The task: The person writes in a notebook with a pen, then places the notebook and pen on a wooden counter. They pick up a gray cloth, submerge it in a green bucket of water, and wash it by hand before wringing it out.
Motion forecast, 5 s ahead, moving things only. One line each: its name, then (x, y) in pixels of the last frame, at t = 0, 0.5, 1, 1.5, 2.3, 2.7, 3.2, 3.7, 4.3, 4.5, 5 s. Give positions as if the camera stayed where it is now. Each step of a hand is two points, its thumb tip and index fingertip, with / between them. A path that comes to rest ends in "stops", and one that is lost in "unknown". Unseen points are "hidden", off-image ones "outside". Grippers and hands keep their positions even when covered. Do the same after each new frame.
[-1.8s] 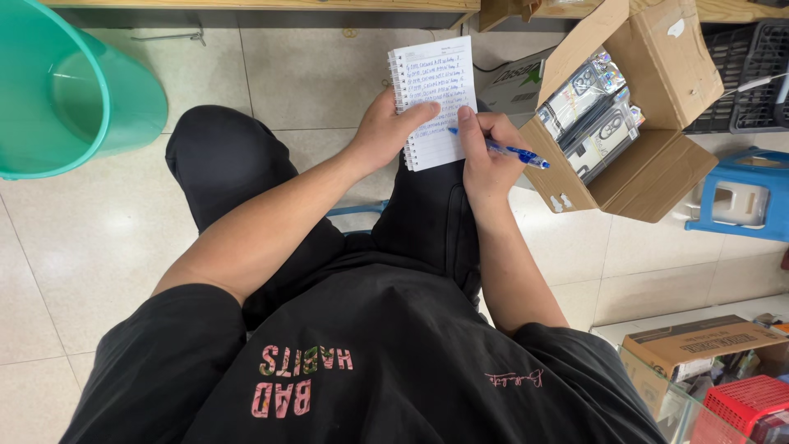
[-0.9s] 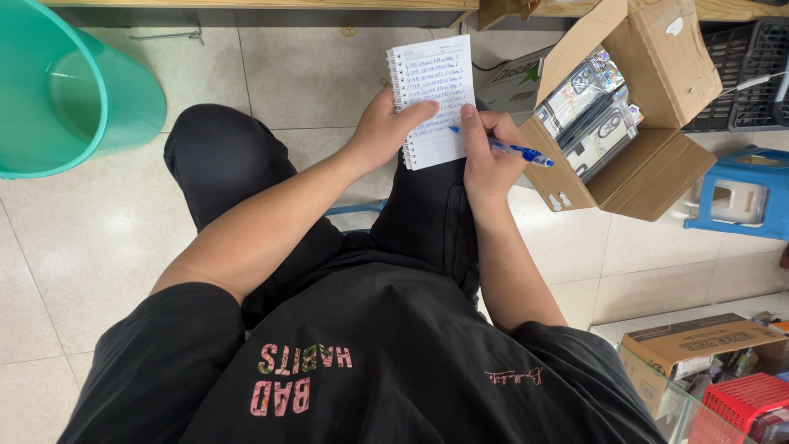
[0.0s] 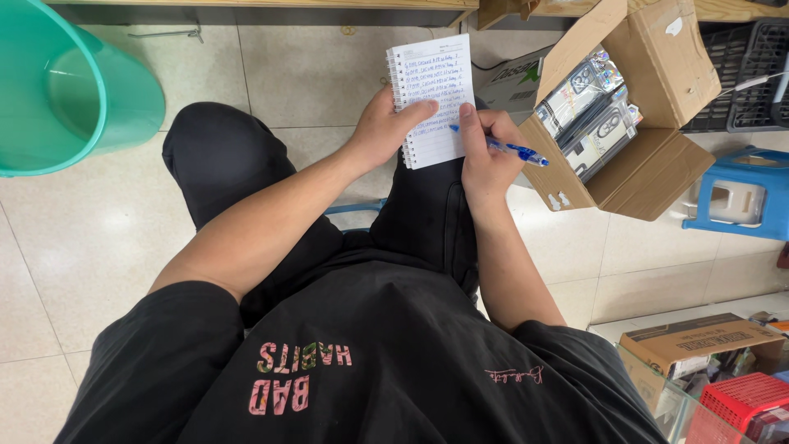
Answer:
right hand: (469, 110)/(467, 135) (473, 110)/(470, 135) (474, 111)/(471, 136) (483, 113)/(477, 137) (488, 115)/(490, 135) (479, 112)/(485, 138) (474, 110)/(479, 138) (477, 111)/(479, 137) (481, 111)/(483, 139) stops

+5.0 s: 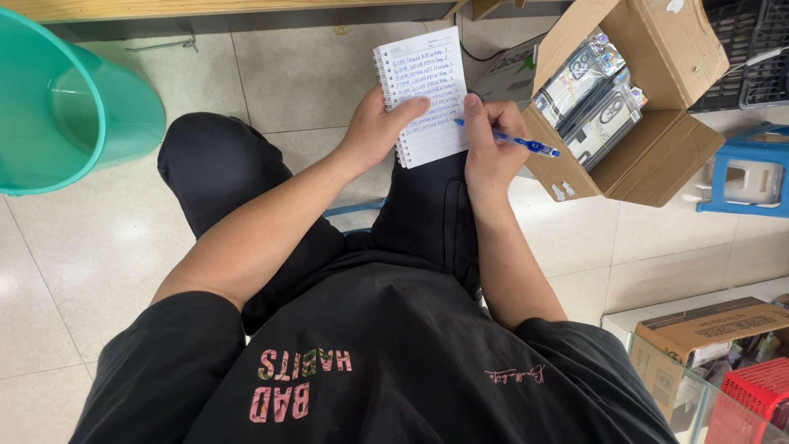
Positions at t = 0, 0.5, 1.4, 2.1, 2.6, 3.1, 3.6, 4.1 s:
right hand: (478, 104)/(480, 134) (480, 103)/(482, 135) (484, 102)/(485, 133) (487, 101)/(486, 131) (491, 100)/(489, 131) (485, 100)/(485, 130) (496, 102)/(496, 133) (494, 100)/(494, 132)

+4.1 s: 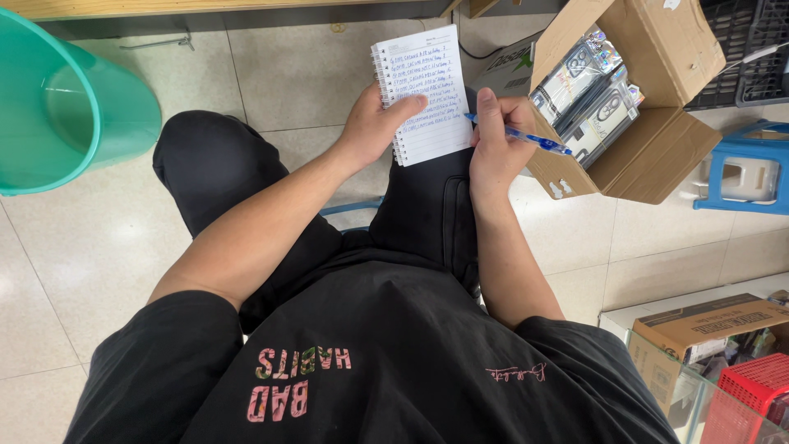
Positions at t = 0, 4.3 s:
small white spiral notebook: (422, 95) (344, 97)
blue ballpoint pen: (520, 134) outside
left hand: (426, 105)/(436, 84) (358, 102)/(347, 103)
right hand: (491, 97)/(491, 129) outside

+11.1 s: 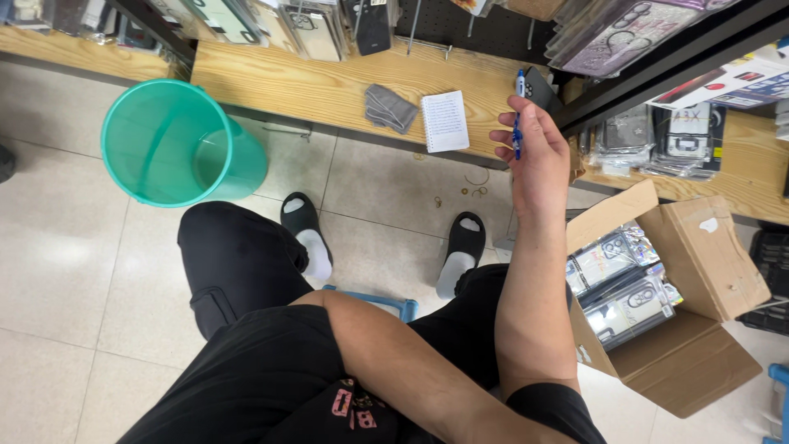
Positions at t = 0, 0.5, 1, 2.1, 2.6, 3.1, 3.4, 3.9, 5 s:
small white spiral notebook: (445, 121) (445, 121) (445, 121) (445, 121) (445, 121) (445, 121) (446, 118) (497, 134) (510, 134)
blue ballpoint pen: (518, 117) (519, 117) (529, 115) (439, 129) (447, 131) (453, 127) (455, 128) (497, 142) (525, 140)
right hand: (532, 115)/(514, 109) (530, 114)/(512, 108) (539, 113)/(521, 106) (490, 165)/(502, 152) (483, 179)/(494, 156) (474, 184)/(485, 159) (473, 184)/(483, 158) (479, 188)/(488, 162) (455, 194)/(467, 166)

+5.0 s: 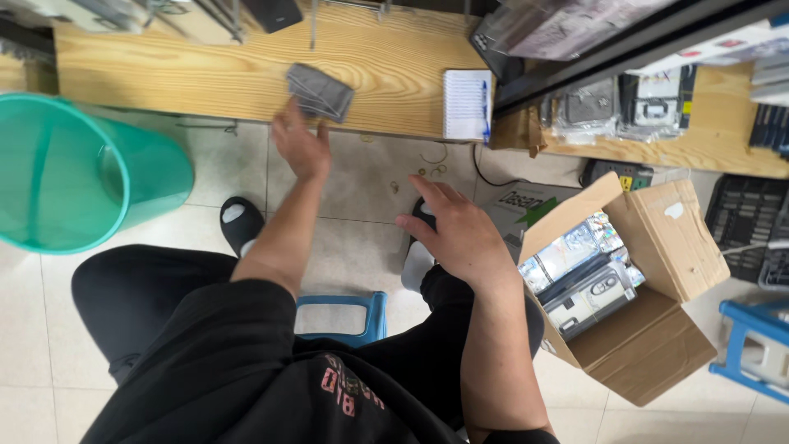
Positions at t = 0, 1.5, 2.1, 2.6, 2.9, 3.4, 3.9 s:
gray cloth: (319, 94) (396, 239) (380, 253) (304, 319) (264, 349) (295, 361) (273, 373)
green plastic bucket: (74, 171) (79, 173) (280, 191) (330, 298) (305, 352) (318, 368) (300, 390)
left hand: (328, 126)/(305, 105) (141, 213)/(159, 211) (237, 262)/(226, 239) (242, 355)/(239, 317) (208, 437)/(203, 373) (195, 431)/(200, 377) outside/(187, 404)
right hand: (403, 221)/(415, 179) (382, 243)/(398, 225) (379, 244)/(388, 216) (404, 305)/(406, 289) (387, 305)/(420, 262) (429, 337)/(437, 327) (413, 356)/(418, 343)

